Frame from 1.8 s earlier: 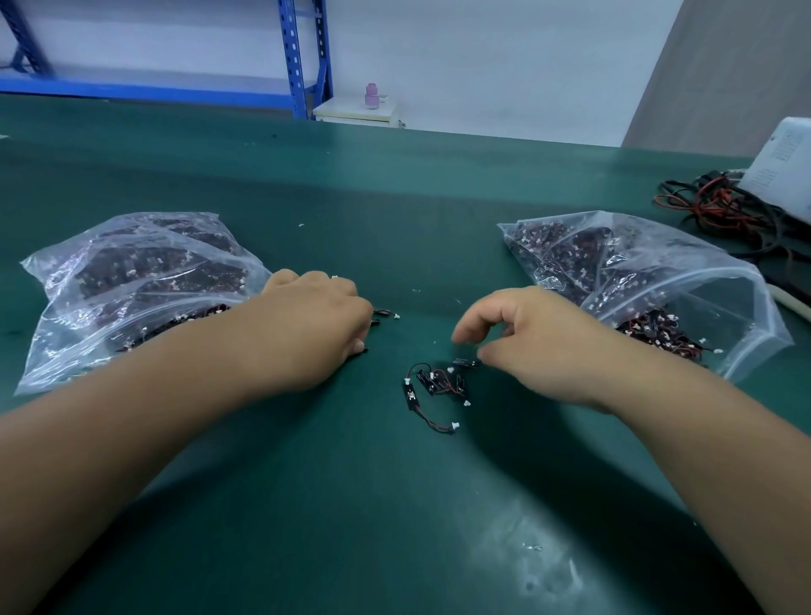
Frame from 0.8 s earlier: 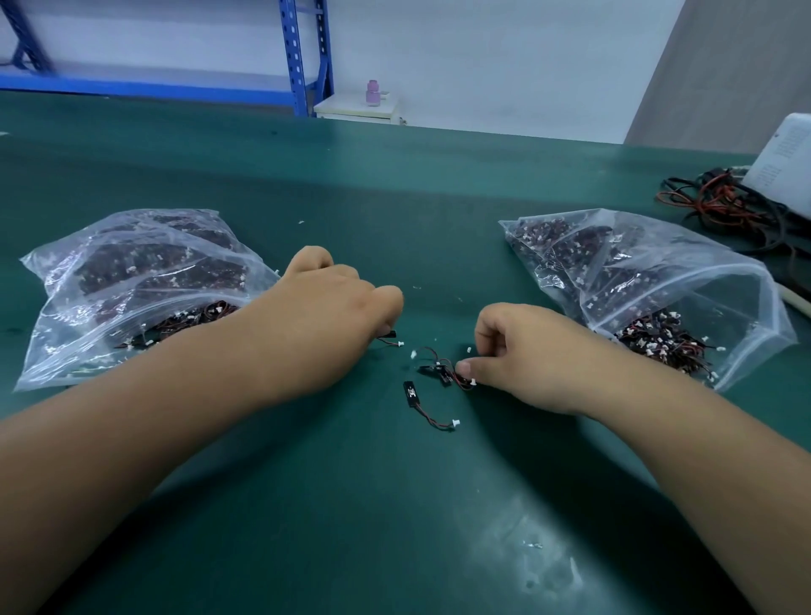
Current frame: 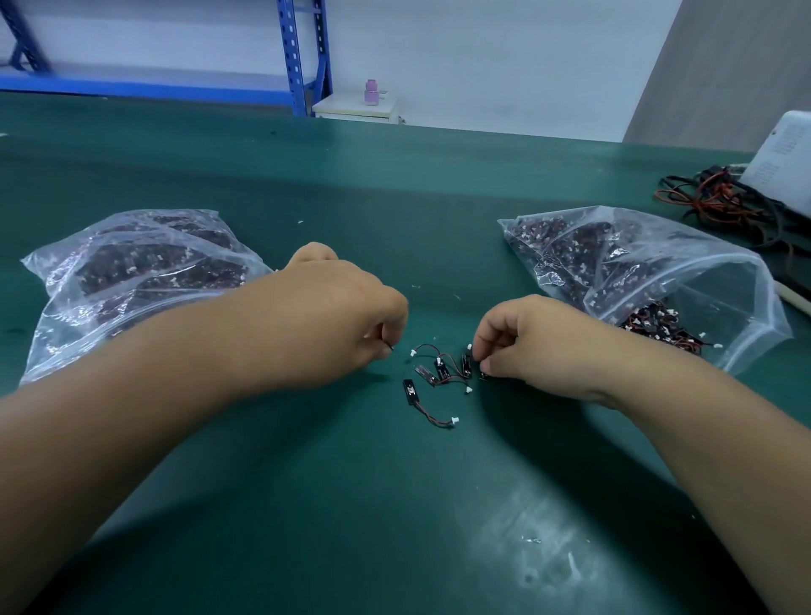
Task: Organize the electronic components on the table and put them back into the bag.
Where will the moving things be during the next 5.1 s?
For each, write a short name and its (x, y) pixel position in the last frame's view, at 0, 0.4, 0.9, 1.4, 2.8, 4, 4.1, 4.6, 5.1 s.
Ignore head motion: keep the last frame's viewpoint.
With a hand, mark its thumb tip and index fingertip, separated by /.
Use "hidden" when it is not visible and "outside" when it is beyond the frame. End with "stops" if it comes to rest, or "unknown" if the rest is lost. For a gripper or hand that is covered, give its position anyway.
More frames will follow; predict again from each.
left hand: (394, 336)/(390, 332) (439, 333)/(439, 329) (355, 340)/(352, 328) (357, 341)/(335, 327) (424, 333)/(429, 314) (454, 320)/(461, 306) (458, 325)/(467, 300) (343, 394)/(342, 370) (446, 351)/(431, 344)
right hand: (481, 366)/(479, 362) (432, 342)/(459, 350) (454, 396)/(466, 401) (461, 393)/(458, 395) (448, 311)/(469, 323) (445, 376)/(442, 364) (443, 354)/(462, 372) (464, 377)/(507, 400) (424, 352)/(458, 362)

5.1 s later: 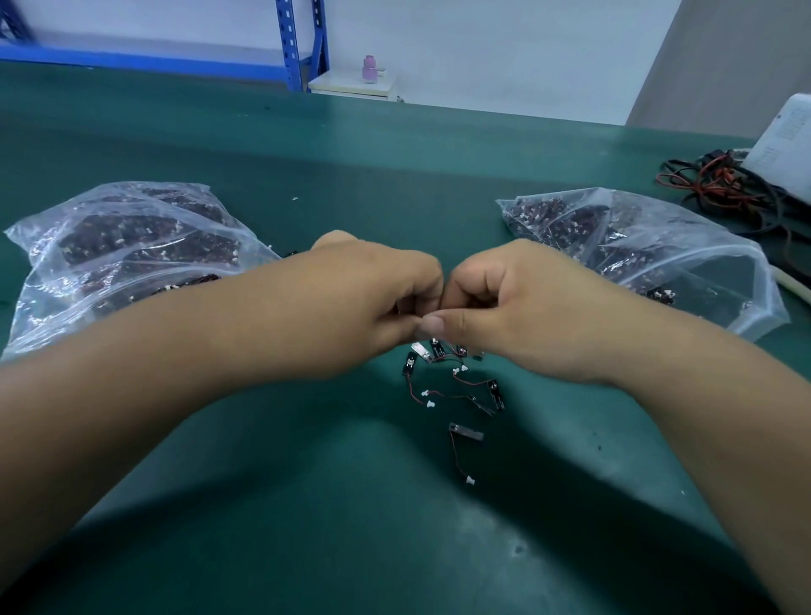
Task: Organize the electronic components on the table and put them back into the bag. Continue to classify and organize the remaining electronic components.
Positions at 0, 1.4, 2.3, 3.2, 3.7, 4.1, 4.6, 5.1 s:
bunch of small black wired components: (449, 384) (449, 384) (449, 384) (446, 373) (663, 332) hidden hidden hidden
left hand: (442, 325)/(427, 318) (437, 328)/(429, 304) (374, 310)/(382, 282) (369, 304)/(381, 280) (370, 302)/(381, 279) (371, 303)/(382, 281) (377, 313)/(381, 312) (388, 300)/(386, 286)
right hand: (419, 326)/(453, 337) (424, 329)/(448, 335) (469, 455)/(426, 302) (420, 363)/(456, 377) (609, 325)/(643, 350) (646, 236)/(636, 263) (612, 339)/(600, 341) (380, 329)/(395, 279)

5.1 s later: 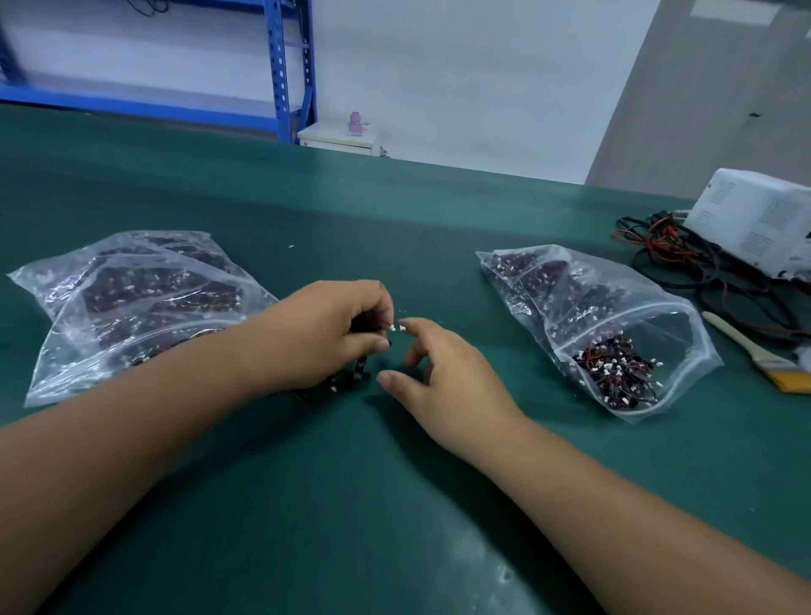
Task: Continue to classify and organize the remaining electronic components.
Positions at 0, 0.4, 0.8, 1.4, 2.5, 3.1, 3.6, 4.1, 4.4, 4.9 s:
bunch of small black wired components: (361, 355) (401, 360) (405, 368) (410, 372) (433, 386) (422, 419) stops
left hand: (384, 345)/(383, 333) (409, 380)/(407, 350) (413, 390)/(408, 359) (416, 387)/(403, 360) (406, 368)/(410, 359) (412, 377)/(417, 367) (415, 370)/(424, 361) (415, 361)/(407, 370) (410, 356)/(409, 365) (416, 370)/(420, 367)
right hand: (377, 372)/(390, 326) (405, 359)/(404, 364) (426, 372)/(415, 370) (404, 406)/(402, 374) (441, 393)/(423, 363) (428, 369)/(442, 388) (443, 366)/(449, 382) (461, 344)/(457, 360) (468, 343)/(468, 363) (433, 365)/(441, 365)

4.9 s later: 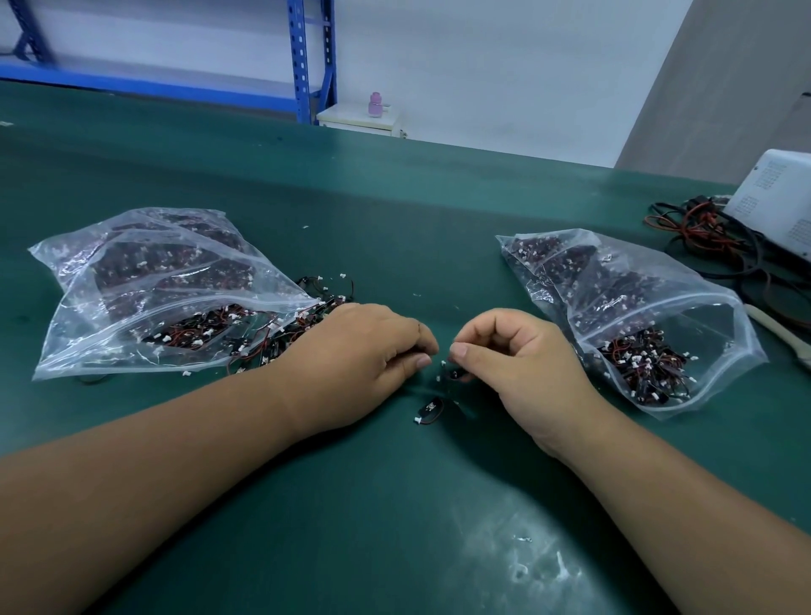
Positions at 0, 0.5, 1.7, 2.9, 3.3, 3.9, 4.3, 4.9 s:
left hand: (429, 355)/(434, 352) (424, 361)/(428, 349) (422, 362)/(427, 358) (418, 332)/(419, 340) (435, 347)/(444, 336) (407, 359)/(389, 348) (425, 352)/(426, 348) (399, 352)/(417, 344)
right hand: (447, 351)/(455, 351) (468, 383)/(439, 352) (450, 349)/(454, 363) (439, 354)/(438, 353) (453, 359)/(465, 370) (468, 346)/(469, 362) (421, 365)/(435, 371) (444, 358)/(456, 371)

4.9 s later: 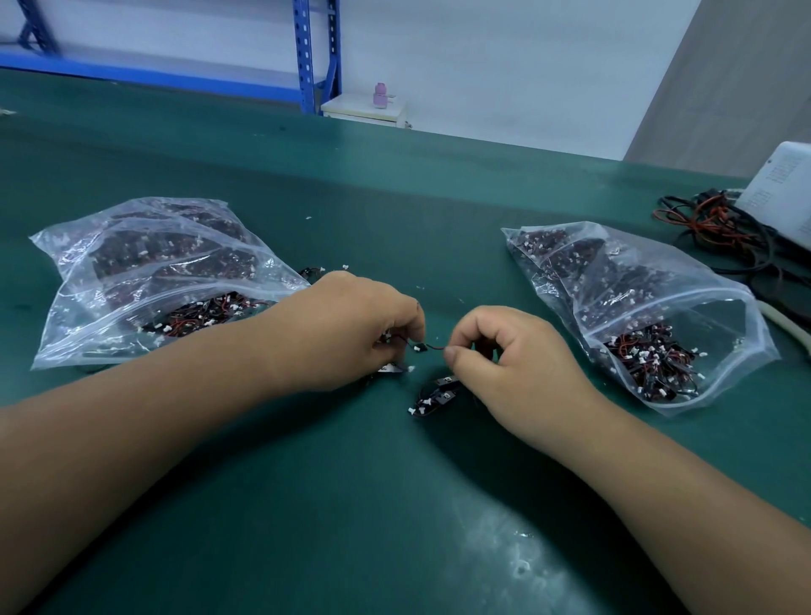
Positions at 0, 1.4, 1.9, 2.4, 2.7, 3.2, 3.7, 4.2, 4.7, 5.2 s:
left hand: (401, 345)/(420, 336) (428, 320)/(431, 314) (427, 309)/(427, 298) (448, 323)/(450, 300) (450, 321)/(450, 305) (442, 327)/(453, 303) (468, 322)/(486, 260) (396, 363)/(401, 350) (438, 345)/(430, 320) (441, 338)/(442, 314)
right hand: (447, 351)/(459, 364) (440, 352)/(454, 366) (441, 429)/(438, 418) (442, 352)/(450, 356) (443, 371)/(447, 373) (429, 401)/(444, 404) (436, 371)/(449, 373) (469, 356)/(460, 359) (432, 355)/(445, 356) (446, 383)/(465, 378)

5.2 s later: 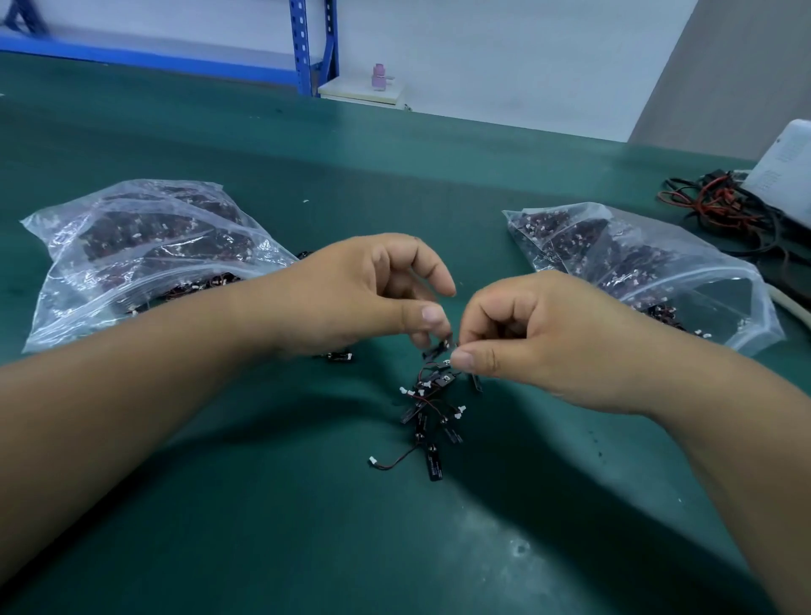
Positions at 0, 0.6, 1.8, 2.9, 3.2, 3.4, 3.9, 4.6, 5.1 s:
bunch of small black wired components: (431, 411) (431, 411) (431, 411) (527, 393) (668, 326) (644, 282) hidden hidden hidden
tangle of red and black wired components: hidden hidden hidden hidden hidden hidden (370, 273) (412, 309) (444, 337)
left hand: (441, 319)/(442, 294) (419, 392)/(437, 325) (388, 317)/(423, 316) (386, 307)/(395, 303) (388, 306)/(395, 303) (387, 312)/(395, 313) (410, 299)/(377, 266) (408, 326)/(399, 324) (428, 342)/(423, 329)
right hand: (446, 364)/(465, 359) (462, 400)/(463, 384) (464, 481)/(419, 324) (510, 370)/(540, 402) (645, 313)/(697, 342) (626, 265)/(655, 301) (690, 285)/(654, 285) (405, 343)/(413, 284) (423, 354)/(425, 343)

